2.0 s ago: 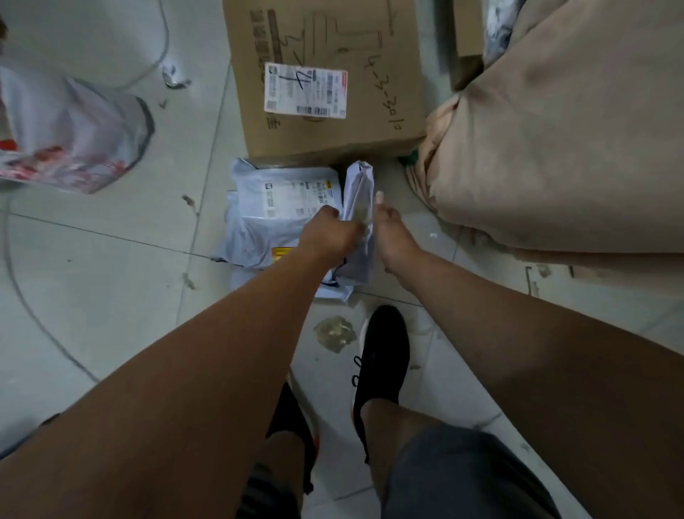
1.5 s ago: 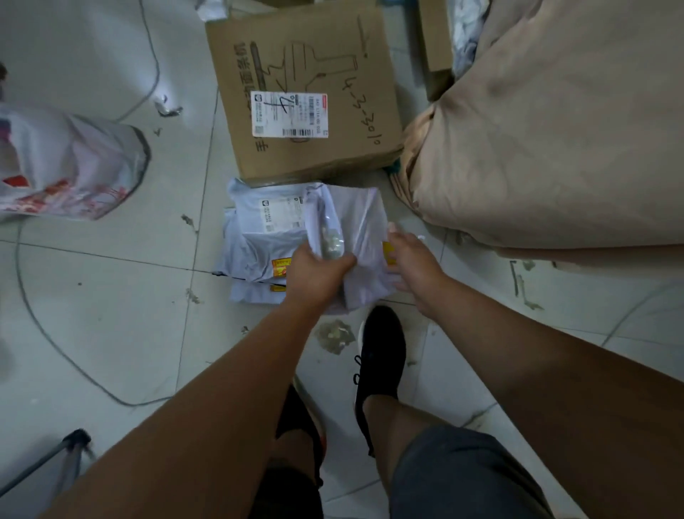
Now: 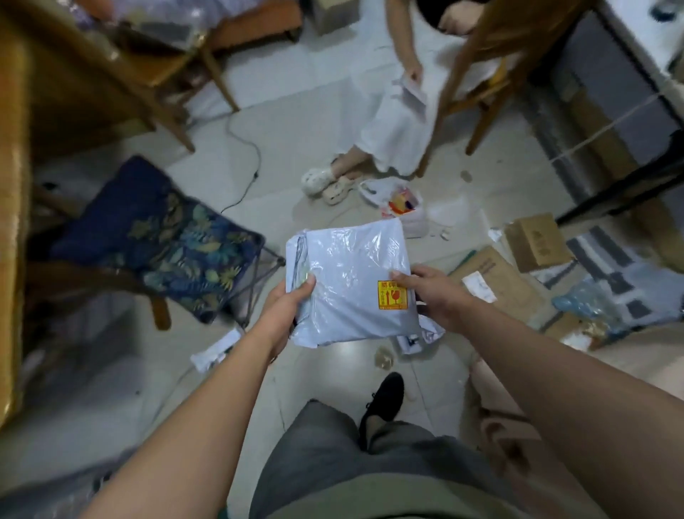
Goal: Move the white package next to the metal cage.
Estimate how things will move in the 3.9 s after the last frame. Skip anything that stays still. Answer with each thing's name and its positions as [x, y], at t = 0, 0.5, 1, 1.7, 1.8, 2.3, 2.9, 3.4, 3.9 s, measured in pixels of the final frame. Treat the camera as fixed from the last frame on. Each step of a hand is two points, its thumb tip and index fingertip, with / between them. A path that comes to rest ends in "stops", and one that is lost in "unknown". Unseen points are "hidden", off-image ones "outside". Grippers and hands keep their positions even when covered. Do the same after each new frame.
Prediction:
white plastic mailer with yellow sticker: [351, 282] [180, 418] outside outside outside [253, 492] [252, 488] [258, 482] [258, 482]
left hand: [316, 275]/[318, 276] [96, 502]/[108, 479] outside outside outside outside outside outside outside
right hand: [390, 273]/[389, 276] [166, 427]/[175, 409] outside outside outside [234, 499]/[235, 492] [227, 496]/[227, 477] outside outside

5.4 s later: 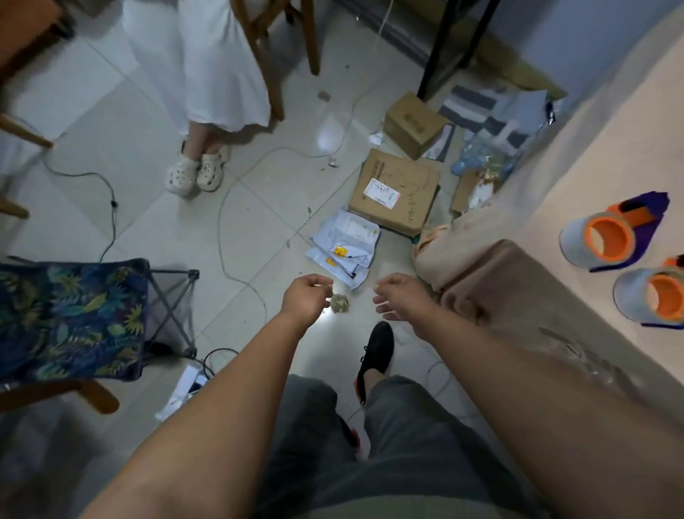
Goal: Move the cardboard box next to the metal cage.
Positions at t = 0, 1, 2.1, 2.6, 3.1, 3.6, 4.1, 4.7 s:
flat printed cardboard box with shipping label: [394, 190] [394, 190] [396, 186] [385, 161] [320, 145] [209, 224] [99, 500] outside
left hand: [324, 292]/[331, 287] [369, 175]/[363, 171] [366, 180]/[365, 182] [347, 172]/[347, 175] [271, 164]/[277, 176] [154, 275]/[175, 275] outside outside
right hand: [377, 290]/[376, 291] [410, 190]/[418, 191] [415, 200]/[427, 204] [415, 182]/[428, 178] [364, 161]/[372, 152] [272, 213]/[274, 191] [160, 432]/[140, 405] outside

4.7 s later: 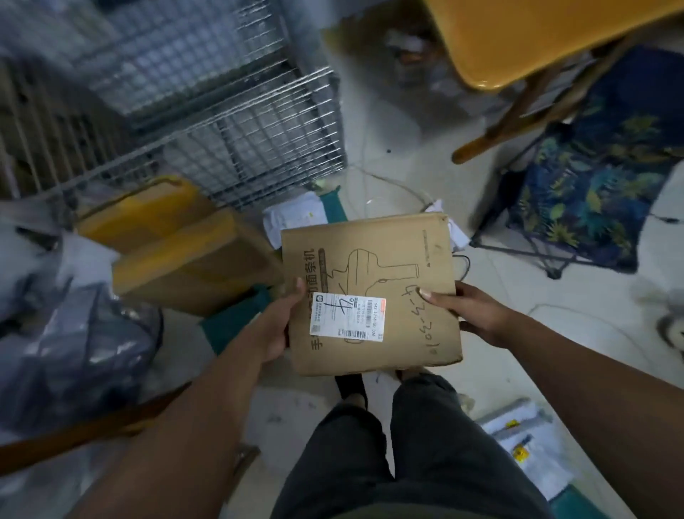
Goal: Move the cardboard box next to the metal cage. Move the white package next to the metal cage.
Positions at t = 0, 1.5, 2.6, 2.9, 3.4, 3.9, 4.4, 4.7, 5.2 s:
flat printed cardboard box with shipping label: [372, 294] [328, 278] stops
left hand: [306, 281]/[322, 290] [293, 280]/[296, 285] [272, 266]/[273, 259] [288, 266]/[293, 260] [439, 305]/[453, 307] [603, 428]/[620, 443] outside outside outside
right hand: [423, 294]/[422, 286] [341, 267]/[350, 267] [296, 261]/[299, 258] [310, 267]/[314, 265] [484, 327]/[488, 330] [656, 490]/[649, 490] outside outside outside

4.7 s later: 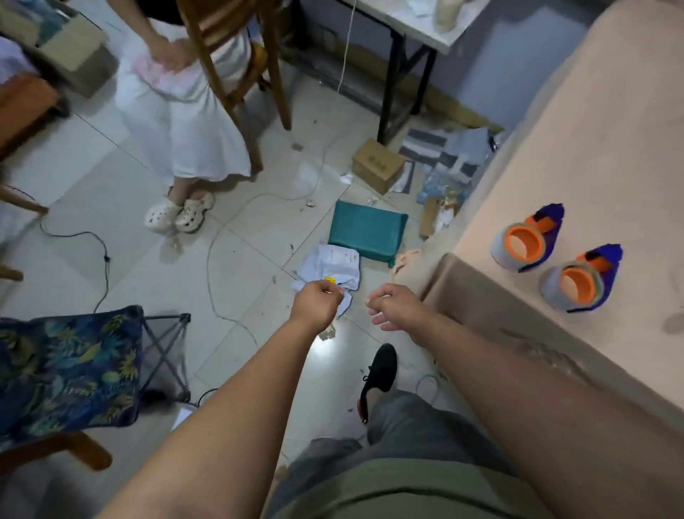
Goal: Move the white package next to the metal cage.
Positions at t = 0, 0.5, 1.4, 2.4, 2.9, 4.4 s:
white plastic mailer with shipping label: [333, 265] [333, 265] [335, 262] [301, 210] [286, 212] outside
left hand: [336, 297]/[342, 299] [315, 248]/[312, 248] [327, 254]/[320, 253] [290, 233]/[280, 223] [260, 230]/[257, 233] outside
right hand: [368, 301]/[371, 302] [355, 255]/[359, 253] [341, 262]/[356, 260] [315, 179]/[344, 187] [290, 181]/[303, 179] outside

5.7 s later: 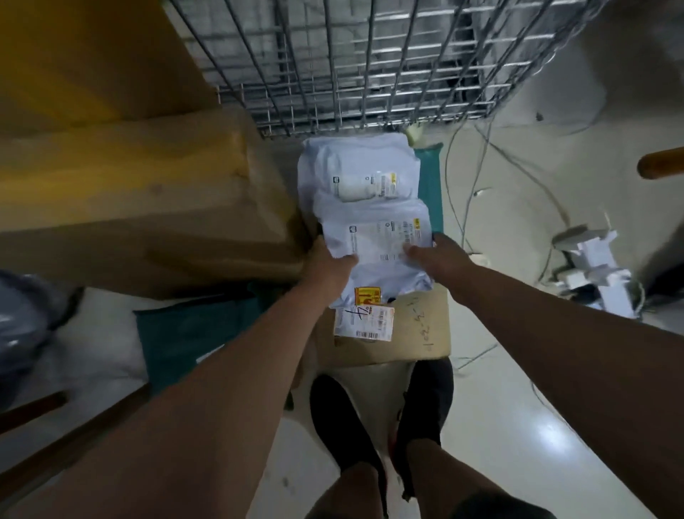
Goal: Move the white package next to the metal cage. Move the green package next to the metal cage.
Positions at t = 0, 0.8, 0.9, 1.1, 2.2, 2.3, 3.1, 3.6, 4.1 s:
left hand: [356, 258]/[338, 242] [359, 246]/[352, 230] [373, 239]/[374, 225] [417, 282]/[461, 253] unknown
right hand: [402, 248]/[406, 245] [394, 232]/[407, 231] [399, 235]/[411, 238] [504, 251]/[517, 259] unknown

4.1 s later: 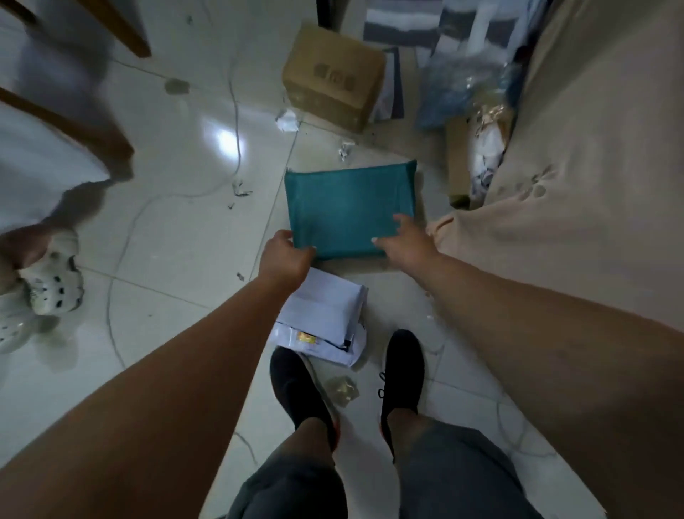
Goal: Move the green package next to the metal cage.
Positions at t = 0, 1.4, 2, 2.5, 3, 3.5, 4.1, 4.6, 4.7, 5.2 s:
large plain green plastic package: [352, 210] [315, 230] hidden hidden hidden hidden outside outside outside outside
left hand: [311, 247]/[289, 235] [254, 267]/[236, 252] unknown
right hand: [370, 238]/[392, 216] [390, 234]/[428, 234] [296, 450]/[465, 177] unknown

